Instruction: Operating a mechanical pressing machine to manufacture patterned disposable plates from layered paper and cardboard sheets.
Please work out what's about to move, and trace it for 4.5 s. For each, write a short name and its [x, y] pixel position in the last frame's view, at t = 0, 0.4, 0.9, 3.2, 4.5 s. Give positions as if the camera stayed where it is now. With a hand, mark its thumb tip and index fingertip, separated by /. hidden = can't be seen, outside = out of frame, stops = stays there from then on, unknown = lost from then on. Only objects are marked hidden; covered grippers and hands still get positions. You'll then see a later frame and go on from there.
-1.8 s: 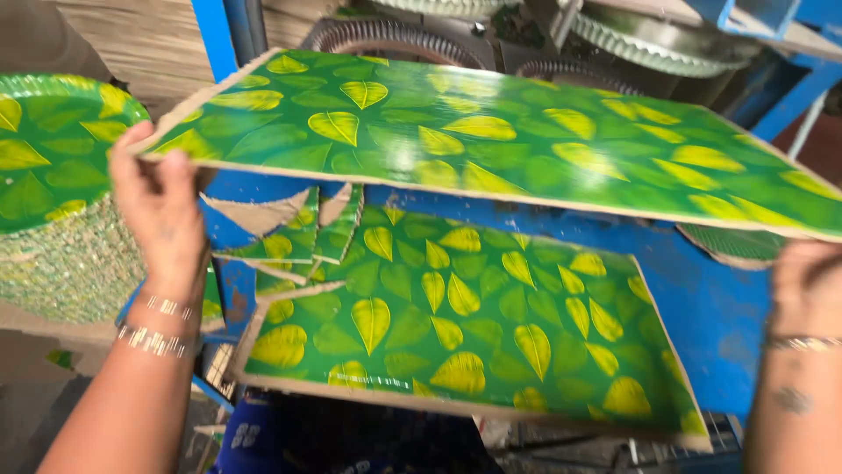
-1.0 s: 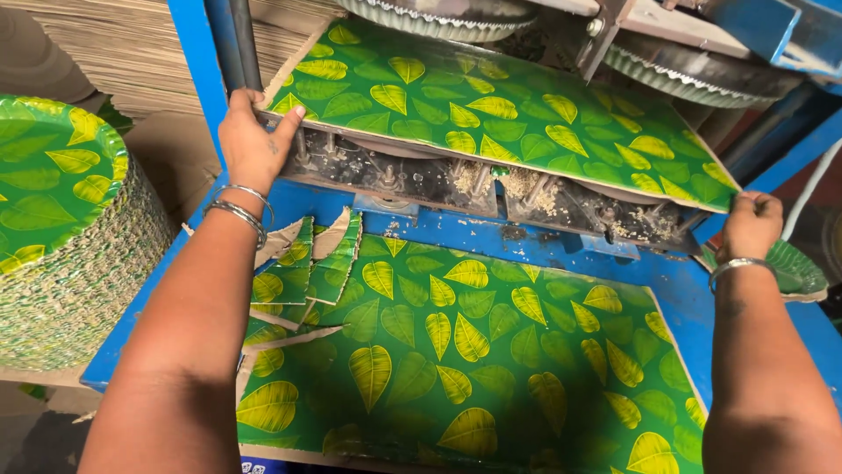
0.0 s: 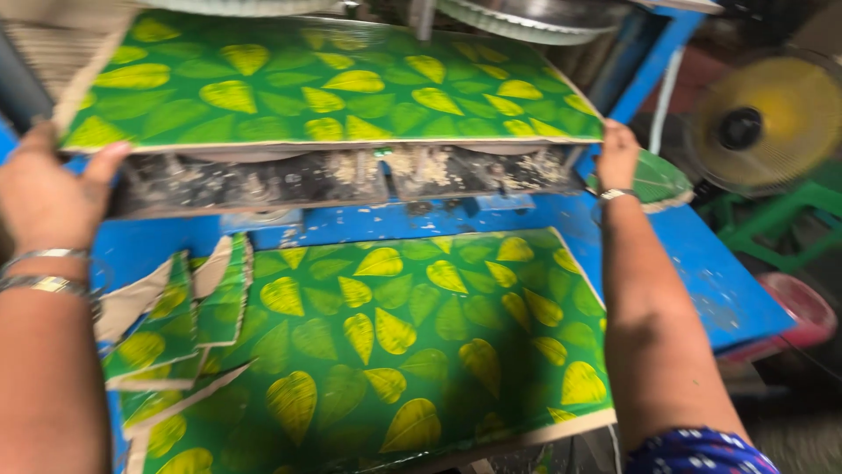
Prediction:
left hand: [121, 160]/[61, 140] [107, 169]/[98, 162] [114, 160]/[67, 145] [109, 157]/[62, 138] [82, 338]/[25, 317]
right hand: [610, 122]/[603, 124] [602, 125]/[594, 124] [622, 113]/[612, 111] [574, 121]/[611, 89] [317, 212]/[315, 191]

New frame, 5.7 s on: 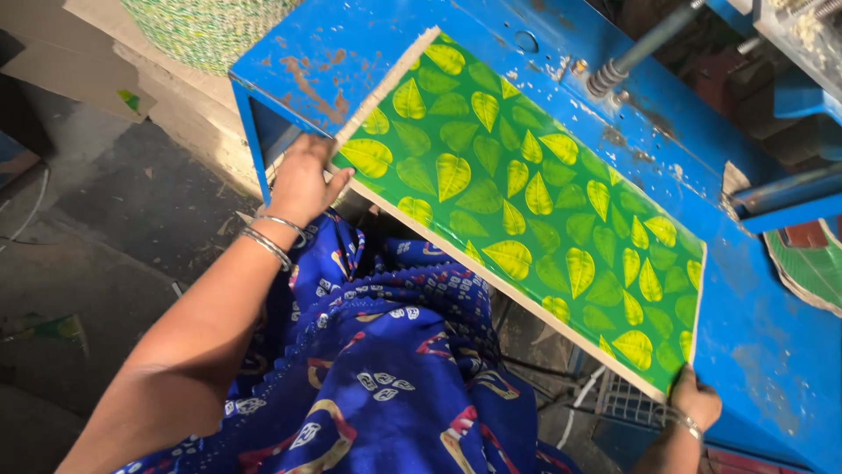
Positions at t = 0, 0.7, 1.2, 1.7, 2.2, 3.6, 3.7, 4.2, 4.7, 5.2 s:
green leaf-print sheet: [529, 200] [557, 205] [572, 247] [588, 259] [582, 256] [602, 259] stops
left hand: [349, 174]/[333, 143] [355, 143]/[339, 121] [372, 220]/[389, 172] [407, 233]/[402, 194] [395, 165]/[389, 142] [388, 163]/[382, 124] [388, 163]/[382, 124] [391, 161]/[381, 123] [635, 26]/outside outside
right hand: [687, 367]/[689, 387] [751, 395]/[749, 365] [731, 443]/[731, 417] [781, 434]/[777, 414] [789, 400]/[791, 397] [657, 366]/[671, 369] [657, 366]/[671, 369] [657, 366]/[671, 370] [652, 365]/[670, 370] [649, 362]/[667, 369]

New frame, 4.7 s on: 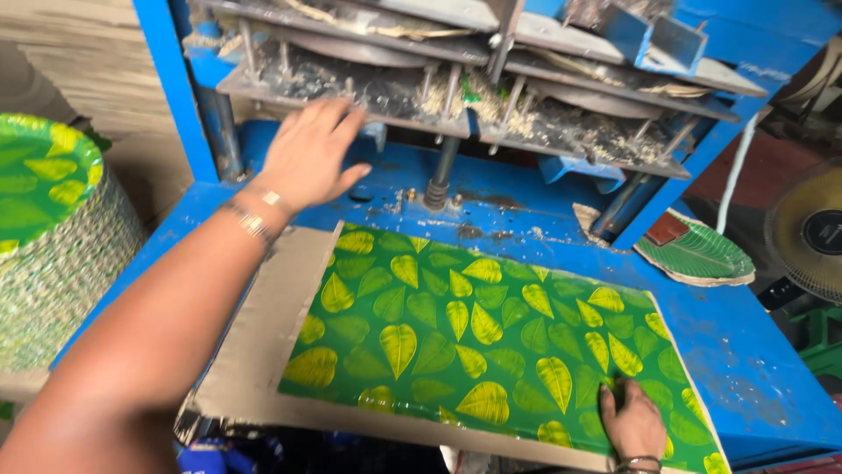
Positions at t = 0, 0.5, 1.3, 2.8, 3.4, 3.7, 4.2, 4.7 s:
curved green cardboard offcut: hidden [439, 69] [240, 192] [165, 281] [127, 230] stops
curved green cardboard offcut: hidden [599, 112] [599, 112] [272, 273] [293, 280] stops
green leaf-print plate: hidden [343, 34] [343, 34] [343, 34] [334, 28] [338, 34] [332, 57] [391, 236]
green leaf-print plate: hidden [580, 90] [580, 90] [580, 90] [571, 87] [555, 109] [552, 136] [459, 240]
left hand: [363, 173]/[359, 108] [425, 101]/[425, 62] [197, 251]/[190, 255] [196, 319]/[190, 302] [348, 73]/[341, 51] [348, 56]/[351, 50] [335, 84]/[336, 76] [363, 359]/[378, 329]
right hand: [602, 388]/[620, 381] [596, 388]/[617, 382] [507, 213]/[542, 166] [312, 237]/[305, 225] [634, 99]/[615, 106] [624, 114]/[610, 120] [618, 165]/[613, 163] [491, 348]/[493, 345]

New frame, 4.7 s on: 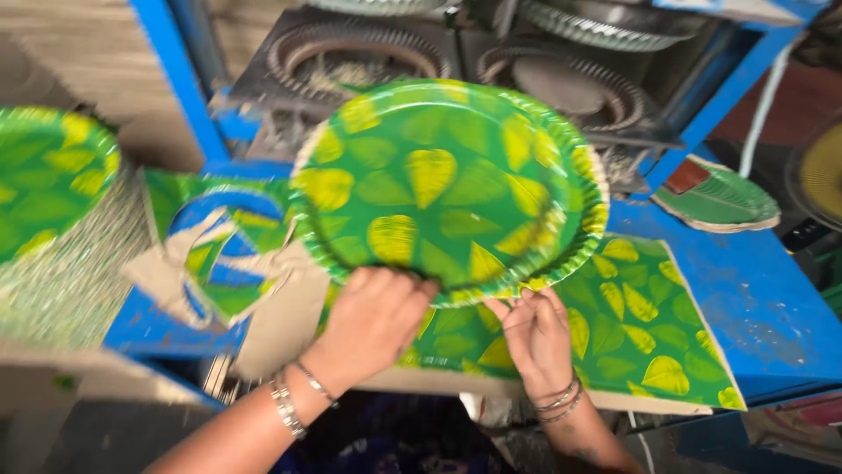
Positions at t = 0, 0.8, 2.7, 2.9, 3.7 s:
green leaf-print sheet: [579, 323] [579, 323] [403, 200] [427, 119] [438, 65]
green leaf-print plate: [432, 188] outside [9, 174] stops
green leaf-print plate: [493, 191] outside hidden hidden hidden
left hand: [414, 306]/[428, 278] [65, 209]/[65, 193] outside/[10, 242] [127, 151]/[113, 135] [258, 97]/[221, 80]
right hand: [529, 296]/[530, 292] [540, 319]/[532, 319] unknown

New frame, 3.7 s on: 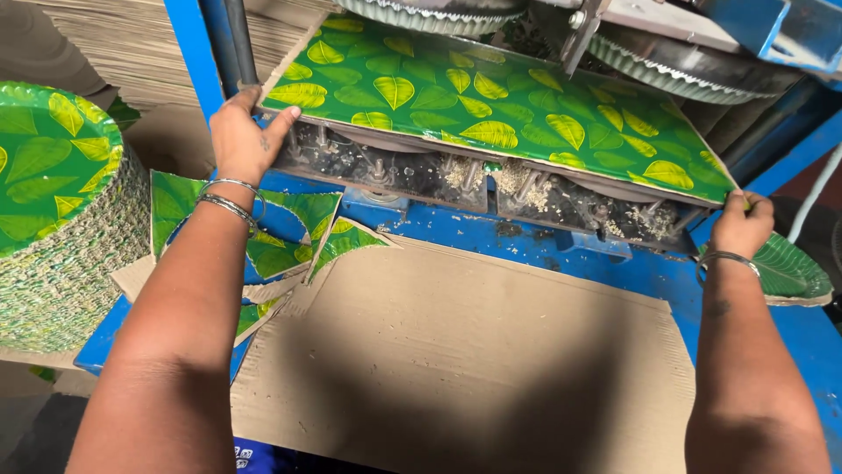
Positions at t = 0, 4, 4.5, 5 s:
green leaf-print sheet: [497, 105] [482, 84] [487, 69] [509, 60]
right hand: [738, 191]/[742, 192] [750, 174]/[732, 170] [772, 159]/[749, 154] [763, 160]/[790, 152]

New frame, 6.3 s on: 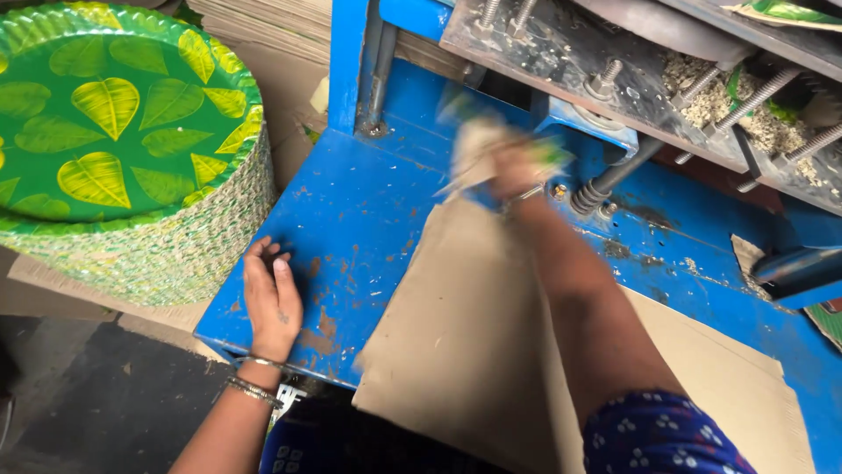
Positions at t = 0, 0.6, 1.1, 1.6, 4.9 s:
brown cardboard sheet: [553, 362] [553, 362] [553, 362] [553, 362] [614, 373]
curved green cardboard offcut: [500, 147] [550, 151] [550, 151] [515, 136] hidden
curved green cardboard offcut: [504, 216] [513, 172] [507, 166] hidden hidden
left hand: [280, 260]/[268, 240] [298, 259]/[287, 246] [316, 264]/[303, 250] [325, 264]/[309, 251] [130, 427]/[177, 362]
right hand: [489, 182]/[490, 154] [524, 301]/[523, 264] [486, 190]/[486, 191] [516, 149]/[529, 140] outside

